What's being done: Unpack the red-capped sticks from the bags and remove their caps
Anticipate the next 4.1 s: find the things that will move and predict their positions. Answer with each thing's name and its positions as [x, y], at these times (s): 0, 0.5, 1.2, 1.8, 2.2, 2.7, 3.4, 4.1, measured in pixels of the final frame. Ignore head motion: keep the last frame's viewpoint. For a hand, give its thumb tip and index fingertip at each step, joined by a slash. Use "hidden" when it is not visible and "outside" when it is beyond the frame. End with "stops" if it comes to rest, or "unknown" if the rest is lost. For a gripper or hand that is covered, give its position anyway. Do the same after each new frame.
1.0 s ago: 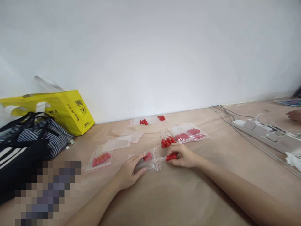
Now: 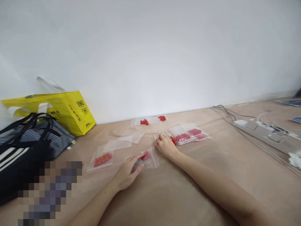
clear zip bag: [145, 161] [142, 164] [144, 162] [150, 166] [150, 171] [152, 173] [151, 171] [145, 167]
empty clear zip bag: [133, 137] [133, 135] [125, 142] stops
bunch of red-capped sticks: [144, 156] [144, 156] [144, 157] [151, 162] [155, 168] [159, 167] [175, 164] [161, 139]
left hand: [142, 165]/[145, 155] [135, 143]/[139, 142] [133, 165]/[137, 154] [148, 171]/[150, 154] [149, 173]/[150, 157] [149, 173]/[153, 159] [148, 172]/[151, 158] [139, 165]/[136, 156]
right hand: [156, 144]/[158, 145] [154, 149]/[156, 145] [156, 159]/[154, 157] [155, 165]/[153, 159] [156, 178]/[158, 167] [158, 171]/[161, 168] [177, 167]/[173, 165] [162, 138]/[158, 138]

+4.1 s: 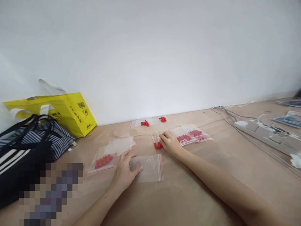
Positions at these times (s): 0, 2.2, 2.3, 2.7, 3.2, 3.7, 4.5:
clear zip bag: [146, 169] [112, 148] stops
clear zip bag: [103, 160] hidden [119, 180] [148, 166] stops
right hand: [163, 139]/[159, 139] [173, 157]/[172, 157] [173, 157]/[172, 157] [163, 163]/[160, 161] [158, 165]/[156, 166] [159, 163]/[160, 164] [160, 162]/[161, 165]

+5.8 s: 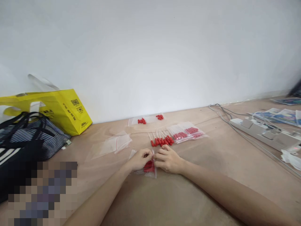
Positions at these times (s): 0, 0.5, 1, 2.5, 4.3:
bunch of red-capped sticks: hidden hidden [152, 162] [163, 158] hidden
left hand: [155, 154]/[151, 161] [155, 154]/[150, 161] [150, 152]/[146, 158] [144, 171]/[146, 155] unknown
right hand: [156, 162]/[157, 165] [156, 163]/[158, 165] [163, 159]/[164, 162] [163, 164]/[164, 161] [158, 159]/[155, 158]

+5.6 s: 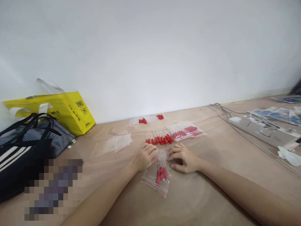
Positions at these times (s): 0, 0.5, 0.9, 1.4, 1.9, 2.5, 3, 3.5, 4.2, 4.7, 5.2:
clear zip bag: [157, 174] [158, 169] [156, 159] [160, 159] [159, 157] [156, 158] [156, 159] [156, 159] [156, 158] [157, 158] [111, 142]
bunch of red-capped sticks: [162, 173] [160, 173] [156, 162] [155, 162] [153, 158] [141, 159] [123, 164] [131, 153] [139, 143] [136, 144] [136, 144]
left hand: [159, 161]/[159, 155] [147, 171]/[146, 173] [147, 156]/[147, 158] [160, 169]/[161, 159] [156, 161]/[158, 157] [144, 161]/[144, 159] [127, 164]/[125, 167] unknown
right hand: [173, 169]/[167, 163] [169, 171]/[174, 167] [168, 171]/[169, 168] [168, 168]/[163, 166] [167, 167]/[164, 166] [168, 167]/[167, 167] [168, 167]/[168, 167] [168, 167]/[167, 167] [168, 167]/[167, 167] [168, 167]/[168, 167] [168, 165]/[165, 164]

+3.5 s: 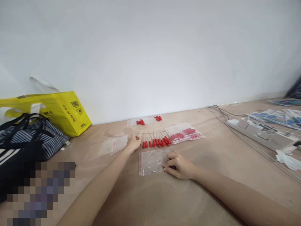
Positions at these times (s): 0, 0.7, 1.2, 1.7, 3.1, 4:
clear zip bag: [153, 163] [153, 162] [154, 162] [107, 144] [104, 152] [104, 152]
clear zip bag: [175, 134] [175, 134] [175, 134] [175, 134] [147, 170] [146, 169]
bunch of red-capped sticks: [127, 156] [136, 146] [133, 146] stops
bunch of red-capped sticks: hidden hidden hidden hidden [154, 166] [149, 169]
right hand: [165, 171]/[165, 171] [165, 171]/[165, 171] [165, 171]/[165, 171] [165, 169]/[163, 168] [164, 166]/[162, 169] [155, 167]/[156, 169]

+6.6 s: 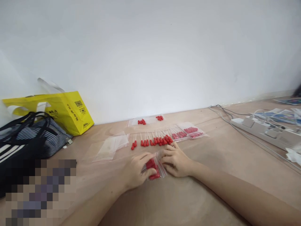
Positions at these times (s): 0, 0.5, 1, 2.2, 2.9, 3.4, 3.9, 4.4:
bunch of red-capped sticks: [152, 166] [152, 167] [152, 166] [152, 165] [160, 163] [163, 158] [169, 151] [159, 130]
left hand: [155, 169]/[156, 159] [145, 180]/[147, 161] [145, 179]/[148, 160] [145, 176]/[147, 161] [145, 175]/[148, 163] [144, 173]/[149, 164] [140, 172]/[144, 163] [138, 174]/[142, 163]
right hand: [165, 165]/[163, 167] [158, 164]/[155, 167] [158, 163]/[154, 168] [157, 178]/[156, 168] [161, 174]/[158, 166] [161, 169]/[161, 162] [168, 153]/[169, 151] [158, 131]/[155, 130]

